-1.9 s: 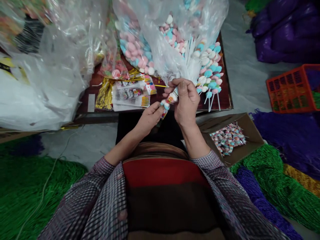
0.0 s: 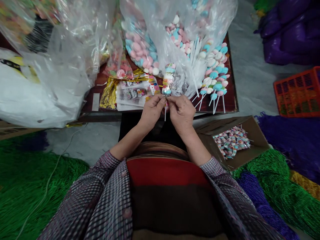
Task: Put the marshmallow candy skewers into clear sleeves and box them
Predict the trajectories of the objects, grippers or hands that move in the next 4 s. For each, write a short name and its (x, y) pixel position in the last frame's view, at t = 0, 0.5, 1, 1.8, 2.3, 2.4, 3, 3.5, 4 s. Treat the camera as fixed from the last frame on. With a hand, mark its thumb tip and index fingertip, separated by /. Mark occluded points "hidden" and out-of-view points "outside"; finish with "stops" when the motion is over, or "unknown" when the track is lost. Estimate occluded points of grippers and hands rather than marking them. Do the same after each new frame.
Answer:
sleeved marshmallow skewer: (169, 80) (168, 82) (173, 96) (178, 97) (140, 75) (140, 75) (142, 78) (155, 80) (156, 80)
gold twist tie: (164, 87) (164, 87) (164, 87) (164, 87) (164, 85) (164, 85) (166, 80) (151, 95) (150, 95)
left hand: (170, 96)/(166, 103) (166, 92)/(161, 102) (173, 104)/(166, 111) (172, 110)/(170, 116) (143, 86)/(140, 95) (144, 87)/(141, 95) (146, 91)/(143, 96) (152, 95)/(149, 102) (153, 93)/(150, 101)
right hand: (170, 100)/(164, 100) (167, 104)/(160, 102) (171, 102)/(161, 98) (171, 101)/(166, 92) (166, 84)/(164, 87) (167, 84)/(164, 86) (161, 77)/(167, 80) (153, 96)/(151, 99) (157, 96)/(155, 99)

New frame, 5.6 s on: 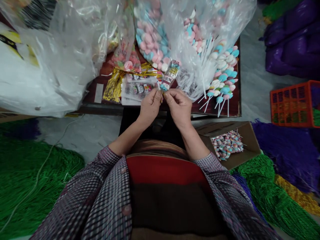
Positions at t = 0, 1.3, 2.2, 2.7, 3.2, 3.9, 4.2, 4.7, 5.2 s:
sleeved marshmallow skewer: (170, 76) (183, 83) (172, 82) (206, 112) hidden hidden hidden hidden hidden
gold twist tie: (163, 93) (172, 94) (174, 106) hidden hidden hidden hidden hidden hidden
clear printed sleeve: hidden hidden hidden hidden hidden hidden (146, 83) (165, 87) (171, 94)
right hand: (165, 93)/(162, 96) (182, 80)/(182, 87) (174, 104)/(177, 109) (218, 118)/(209, 117) (254, 140)/(253, 146) (192, 106)/(188, 102) (183, 102)/(179, 99) (177, 79)/(177, 87) (189, 88)/(185, 102)

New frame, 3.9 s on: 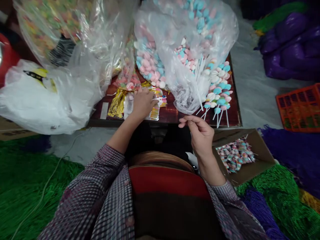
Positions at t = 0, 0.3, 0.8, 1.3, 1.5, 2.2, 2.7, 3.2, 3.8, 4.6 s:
clear printed sleeve: hidden (147, 99) (163, 103) (169, 110) (172, 116) (176, 118) (172, 107) (168, 103) (163, 104) hidden
marshmallow skewer with white tip: hidden hidden hidden hidden hidden hidden (222, 86) (224, 88) (215, 93) (169, 110)
left hand: (157, 99)/(154, 100) (154, 95)/(153, 97) (165, 105)/(162, 99) (166, 108)/(160, 115) (171, 114)/(162, 121) (177, 112)/(166, 122) (169, 102)/(163, 111) (163, 101)/(158, 109) (158, 103)/(155, 109) unknown
right hand: (188, 120)/(185, 116) (180, 116)/(176, 113) (172, 97)/(174, 102) (184, 104)/(182, 116) (181, 112)/(181, 113) (189, 110)/(190, 126) (212, 91)/(215, 92) (221, 99)/(223, 95) (213, 115)/(214, 114) (182, 125)/(181, 123)

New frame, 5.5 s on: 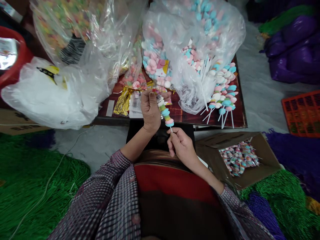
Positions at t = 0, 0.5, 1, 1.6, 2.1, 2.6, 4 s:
clear printed sleeve: (157, 81) (160, 83) (160, 86) (151, 102) (158, 104) (160, 111) (165, 108)
marshmallow skewer with white tip: (165, 111) (165, 111) (162, 110) (198, 102) (194, 108) (194, 113) (208, 107)
left hand: (150, 92)/(155, 92) (153, 96)/(158, 95) (152, 94)/(156, 96) (147, 102)/(149, 105) (155, 106)/(156, 107) (155, 108)/(157, 110) (159, 107)/(161, 110)
right hand: (170, 132)/(167, 134) (169, 132)/(166, 133) (165, 127)/(162, 129) (202, 119)/(199, 115) (212, 117)/(206, 116) (211, 121)/(207, 120) (216, 123)/(214, 125)

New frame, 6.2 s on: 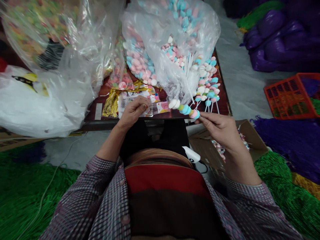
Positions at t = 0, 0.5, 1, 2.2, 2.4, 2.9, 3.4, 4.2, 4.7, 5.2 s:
clear printed sleeve: (152, 107) (152, 106) (157, 111) (161, 115) (161, 112) (154, 106) (156, 108) (159, 111) (162, 101) (146, 80)
marshmallow skewer with white tip: (185, 109) (183, 110) (181, 113) (164, 92) (176, 89) (187, 108) (188, 111) (181, 115) (175, 111) (162, 101)
left hand: (147, 106)/(148, 109) (146, 103)/(148, 106) (151, 106)/(150, 112) (163, 113)/(162, 112) (159, 108)/(159, 112) (151, 102)/(152, 104) (156, 103)/(157, 106) (162, 105)/(158, 109) (165, 95)/(161, 98) (143, 68)/(93, 20)
right hand: (199, 118)/(192, 116) (197, 118)/(191, 115) (200, 115)/(192, 113) (164, 112)/(170, 116) (170, 106)/(172, 116) (200, 119)/(200, 120) (208, 117)/(204, 117) (199, 119)/(195, 119) (185, 120)/(181, 123) (166, 114)/(164, 119)

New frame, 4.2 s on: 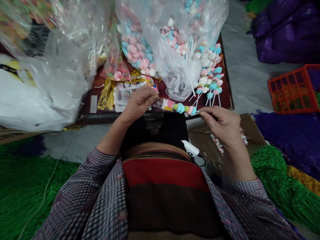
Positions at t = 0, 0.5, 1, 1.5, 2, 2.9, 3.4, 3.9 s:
clear printed sleeve: (157, 103) (160, 92) (143, 69) (145, 57) (150, 47) (144, 60) (157, 60) (154, 65)
marshmallow skewer with white tip: (181, 108) (174, 103) (160, 93) (158, 88) (157, 79) (149, 69) (159, 68) (156, 69)
left hand: (160, 96)/(156, 101) (163, 85)/(159, 89) (133, 44)/outside (163, 69)/(167, 62) (168, 88)/(164, 75) (163, 82)/(164, 83) (160, 85)/(162, 92) (166, 97)/(158, 105)
right hand: (199, 112)/(195, 113) (184, 114)/(180, 116) (164, 106)/(162, 112) (164, 107)/(160, 113) (162, 109)/(156, 109) (162, 105)/(156, 109) stops

